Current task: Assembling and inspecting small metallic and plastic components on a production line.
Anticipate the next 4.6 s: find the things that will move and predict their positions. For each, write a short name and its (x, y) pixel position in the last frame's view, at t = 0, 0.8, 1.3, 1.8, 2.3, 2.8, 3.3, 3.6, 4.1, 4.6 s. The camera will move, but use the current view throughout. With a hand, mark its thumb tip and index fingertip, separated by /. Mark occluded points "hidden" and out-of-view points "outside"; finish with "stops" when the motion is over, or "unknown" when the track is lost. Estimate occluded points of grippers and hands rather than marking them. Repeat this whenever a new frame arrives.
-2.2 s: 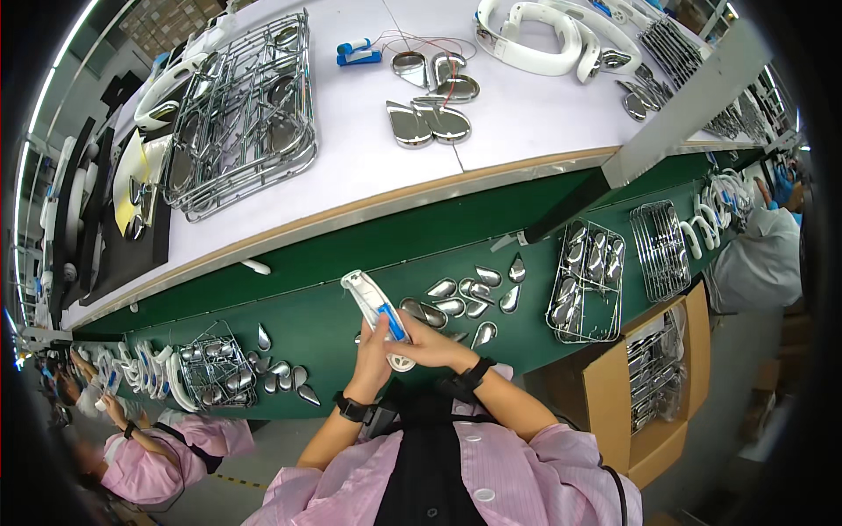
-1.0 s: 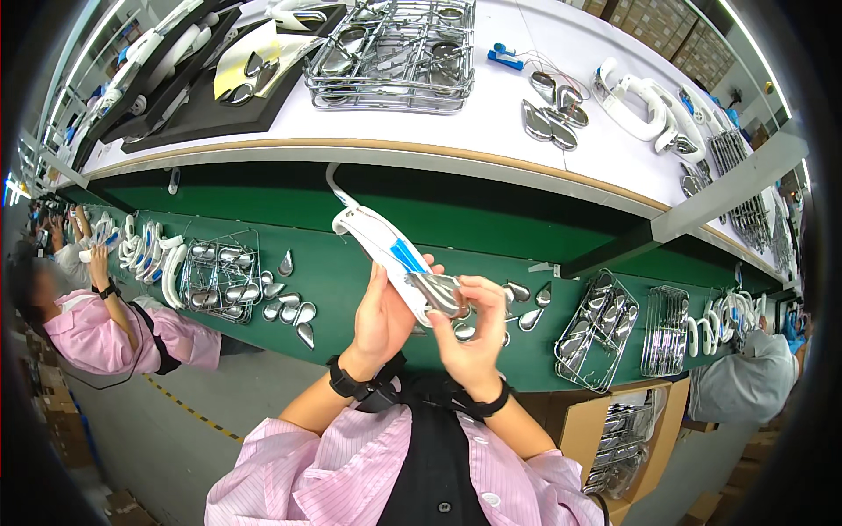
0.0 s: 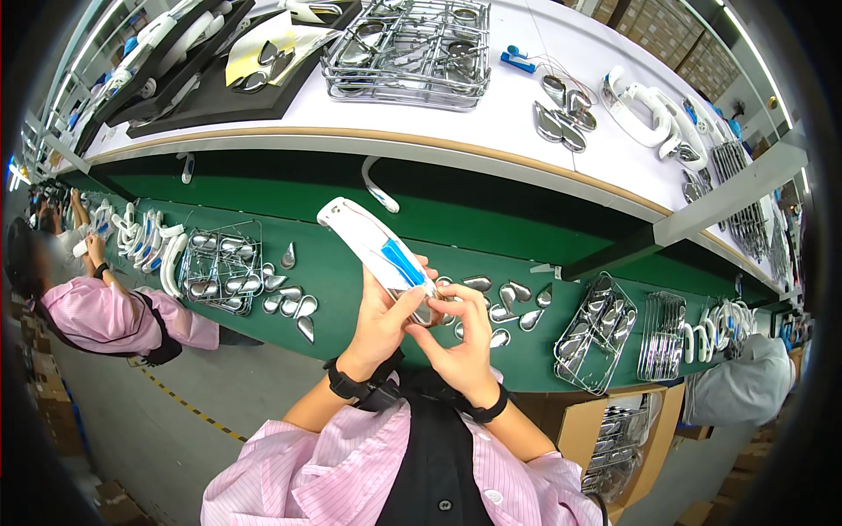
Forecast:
white curved plastic housing with blue battery: (382, 254) (406, 260) (445, 265) (449, 253) (390, 208) (410, 198) (442, 181) stops
white curved plastic housing with blue battery: (378, 188) (378, 188) (378, 188) (378, 188) (458, 214) (456, 231) (408, 266) (402, 261) (411, 270) (383, 250)
chrome teardrop cover: (416, 308) (427, 316) (424, 340) (426, 333) hidden hidden hidden hidden hidden hidden
chrome teardrop cover: (520, 292) (520, 292) (520, 292) (520, 292) (520, 292) (520, 292) (522, 293) (524, 294) (500, 305) (426, 310)
left hand: (418, 290)/(398, 247) (428, 313)/(410, 248) (409, 291)/(430, 256) (417, 290)/(437, 268) (382, 264)/(378, 230) (402, 239)/(386, 227) (415, 286)/(413, 272) (414, 295)/(408, 275) (414, 291)/(420, 274) (391, 291)/(405, 266)
right hand: (420, 325)/(442, 299) (425, 328)/(417, 333) (434, 329)/(436, 317) (431, 320)/(428, 320) (462, 240)/(472, 226) (459, 237)/(457, 237) (505, 289)/(509, 274) (523, 301)/(530, 294) (506, 309)/(493, 288) (419, 328)/(445, 292)

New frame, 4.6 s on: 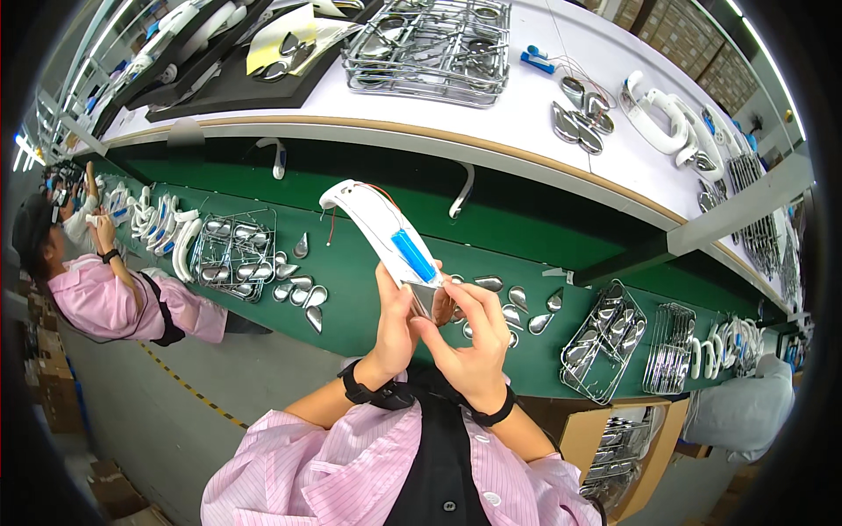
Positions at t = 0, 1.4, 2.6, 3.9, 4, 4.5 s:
white curved plastic housing with blue battery: (392, 241) (386, 240) (397, 249) (432, 218) (437, 217) hidden
chrome teardrop cover: (432, 302) (420, 301) (417, 315) (435, 289) (444, 268) hidden
left hand: (398, 282)/(413, 258) (424, 292)/(421, 256) (412, 292)/(419, 260) (423, 251)/(439, 234) (421, 260)/(425, 240) (359, 297)/(364, 292)
right hand: (424, 320)/(452, 285) (428, 312)/(414, 308) (406, 331)/(408, 330) (431, 292)/(445, 264) (443, 272)/(448, 256) (404, 200)/(415, 194)

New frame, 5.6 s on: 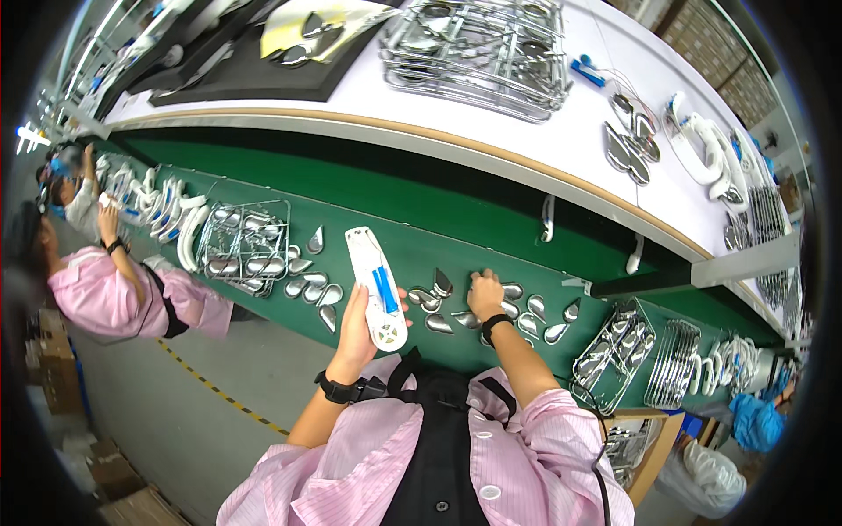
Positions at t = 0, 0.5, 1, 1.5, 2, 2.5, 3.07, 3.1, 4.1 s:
white curved plastic housing with blue battery: (376, 287) (402, 289) (388, 303) (367, 320) (350, 350) (307, 372) (333, 370) (336, 365) (522, 324)
chrome teardrop cover: (484, 275) (452, 306) (439, 322) (437, 328) (424, 353) (379, 370) (391, 373) (393, 370) (481, 376)
left hand: (361, 285)/(386, 278) (388, 291)/(418, 258) (438, 321)/(413, 272) (427, 322)/(397, 280) (400, 363)/(373, 309) (357, 377)/(329, 325) (376, 390)/(361, 333) (379, 386)/(366, 334) (481, 337)/(515, 317)
right hand: (470, 291)/(475, 274) (451, 337)/(485, 323) (439, 351)/(467, 341) (430, 362)/(455, 337) (425, 373)/(423, 374) (375, 379)/(391, 396) (399, 396)/(385, 380) (400, 392)/(386, 373) (499, 380)/(501, 370)

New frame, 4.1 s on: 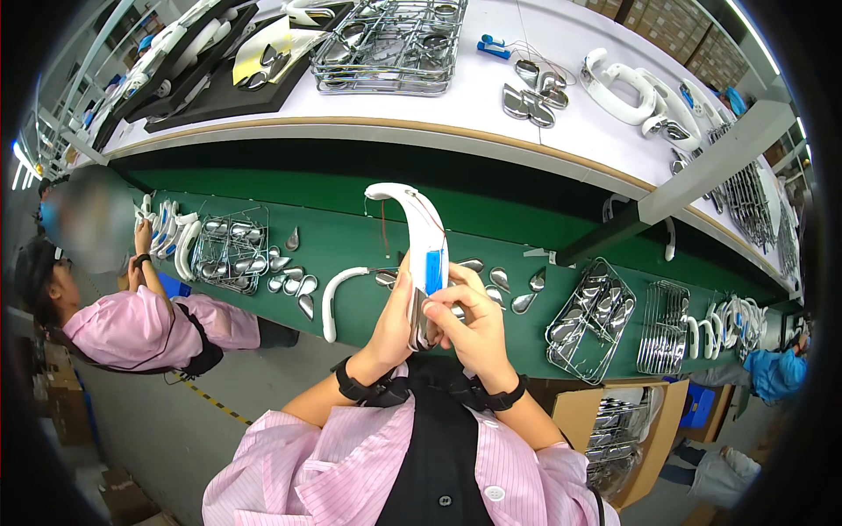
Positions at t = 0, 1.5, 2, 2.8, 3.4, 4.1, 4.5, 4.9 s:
white curved plastic housing with blue battery: (426, 250) (417, 268) stops
left hand: (400, 271)/(437, 258) (418, 291)/(415, 275) (416, 347)/(422, 330) (288, 288)/(295, 290) (266, 284)/(274, 281) (307, 393)/(307, 384) (282, 370)/(261, 342) (355, 342)/(349, 324)
right hand: (426, 314)/(428, 306) (358, 360)/(346, 346) (327, 355)/(329, 346) (310, 343)/(307, 326) (260, 394)/(270, 379) (280, 391)/(287, 391) (273, 362)/(291, 359) (365, 282)/(371, 291)

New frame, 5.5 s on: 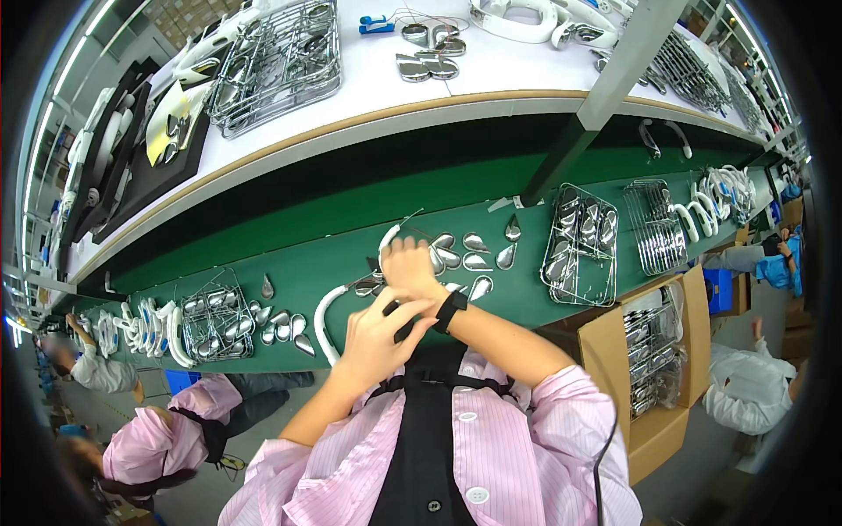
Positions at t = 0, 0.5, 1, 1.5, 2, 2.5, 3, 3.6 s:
left hand: (432, 321)/(427, 303) (400, 286)/(393, 286) (448, 320)/(429, 286) (470, 319)/(457, 300) (445, 314)/(451, 318) (438, 297)/(438, 308) (442, 331)/(437, 320) (454, 389)/(451, 373)
right hand: (392, 264)/(395, 257) (391, 314)/(384, 303) (384, 240)/(381, 246) (405, 228)/(394, 231) (384, 254)/(376, 258) (465, 330)/(444, 308) (485, 328)/(484, 313) (475, 385)/(476, 368)

